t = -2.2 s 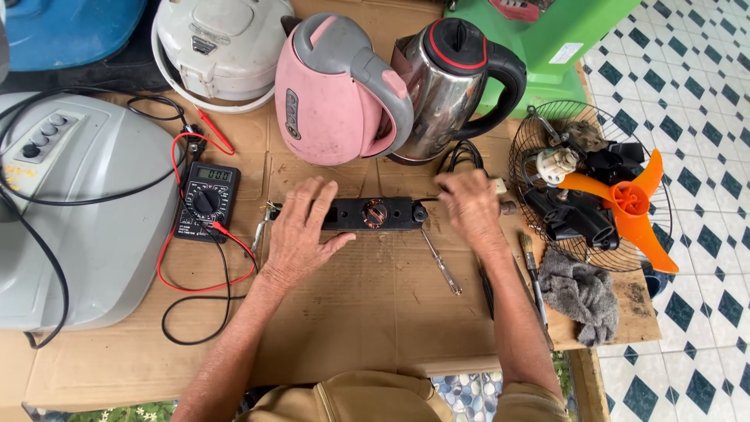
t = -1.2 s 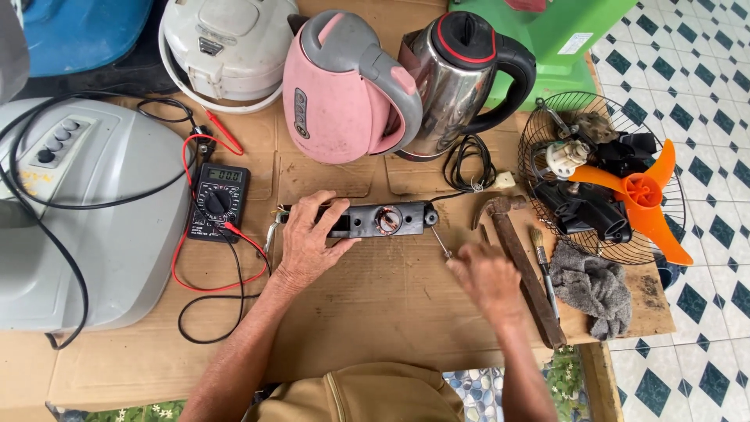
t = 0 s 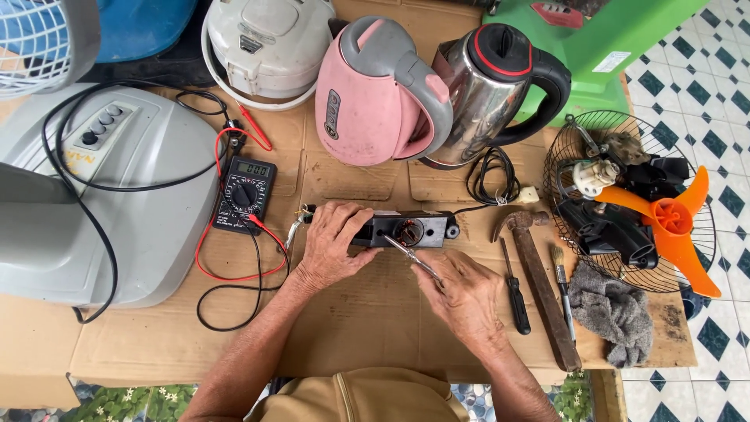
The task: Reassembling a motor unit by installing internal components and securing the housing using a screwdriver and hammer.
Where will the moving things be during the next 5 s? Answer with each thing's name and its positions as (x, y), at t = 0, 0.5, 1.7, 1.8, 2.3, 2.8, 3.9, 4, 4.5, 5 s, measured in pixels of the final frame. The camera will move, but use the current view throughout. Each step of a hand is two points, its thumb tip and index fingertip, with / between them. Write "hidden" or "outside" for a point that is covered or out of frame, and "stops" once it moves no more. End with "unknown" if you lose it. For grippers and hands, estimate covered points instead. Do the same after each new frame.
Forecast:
clear-handled tester screwdriver: (415, 259) (403, 248) (510, 254) (509, 257) (467, 252) (449, 246) (472, 241) (471, 246) (465, 242) (463, 253)
left hand: (376, 242)/(374, 209) (375, 240)/(373, 207) (383, 235)/(369, 195) (388, 235)/(373, 191) (403, 236)/(389, 200) stops
right hand: (419, 261)/(420, 260) (403, 249)/(411, 247) (507, 259)/(508, 255) (506, 262)/(508, 256) (467, 257)/(468, 252) (450, 252)/(449, 249) (467, 249)/(469, 236) (464, 252)/(464, 238) (459, 249)/(465, 239) (457, 257)/(468, 254)

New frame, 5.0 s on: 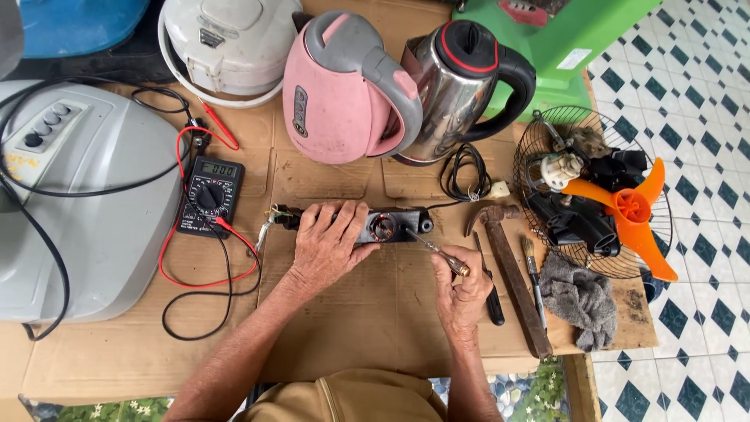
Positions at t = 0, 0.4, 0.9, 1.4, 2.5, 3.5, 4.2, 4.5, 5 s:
clear-handled tester screwdriver: (437, 251) (477, 328) (514, 254) (453, 224) (436, 235) (407, 247) (397, 242) (395, 240) (387, 244)
left hand: (377, 238)/(364, 205) (379, 240)/(363, 203) (375, 235)/(361, 199) (360, 229)/(343, 192) (361, 237)/(347, 205) stops
right hand: (432, 255)/(443, 252) (484, 343)/(491, 338) (529, 271)/(536, 258) (457, 223)/(461, 219) (429, 235)/(436, 232) (404, 248)/(408, 241) (388, 245)/(389, 238) (388, 242)/(392, 235) (382, 243)/(387, 239)

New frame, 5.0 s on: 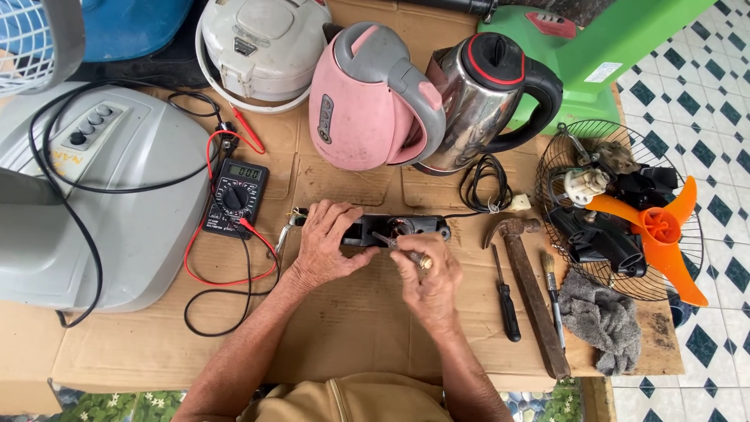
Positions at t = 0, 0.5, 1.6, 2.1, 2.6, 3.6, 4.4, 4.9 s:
black motor housing with copper coil: (375, 229) (375, 229) (373, 227) (373, 225) (373, 209) (375, 215) (374, 228) (373, 228)
clear-handled tester screwdriver: (402, 249) (476, 260) (453, 256) (456, 232) (492, 272) (455, 273) (460, 276) (490, 280)
left hand: (376, 241)/(364, 212) (377, 241)/(364, 211) (374, 238)/(363, 210) (375, 237)/(362, 207) (371, 214)/(356, 187) (371, 225)/(359, 199) (381, 241)/(385, 213) (389, 250)/(393, 209)
right hand: (397, 247)/(402, 244) (474, 261)/(483, 258) (440, 248)/(450, 250) (449, 229)/(463, 230) (493, 278)/(500, 272) (466, 295)/(468, 280) (473, 298)/(472, 282) (493, 295)/(502, 280)

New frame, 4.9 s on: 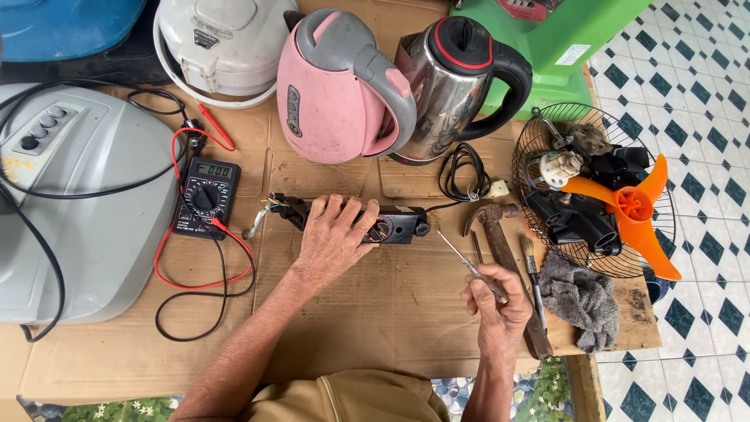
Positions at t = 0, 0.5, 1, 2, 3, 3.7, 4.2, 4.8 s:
black motor housing with copper coil: (354, 222) (353, 222) (353, 220) (355, 222) (355, 222) (357, 206) stops
clear-handled tester screwdriver: (472, 268) (439, 263) (429, 257) (416, 245) (418, 247) (457, 274) (449, 265) (449, 265)
left hand: (371, 243)/(373, 201) (370, 240)/(373, 201) (368, 237)/(372, 202) (370, 241)/(373, 205) (376, 242)/(375, 203) (381, 230)/(372, 180) (370, 240)/(345, 181) (357, 263)/(333, 209)
right hand: (475, 284)/(484, 268) (440, 272)/(448, 260) (432, 261)/(435, 256) (426, 251)/(422, 253) (427, 250)/(433, 256) (461, 290)/(466, 282) (502, 283)/(518, 270) (505, 281)/(522, 263)

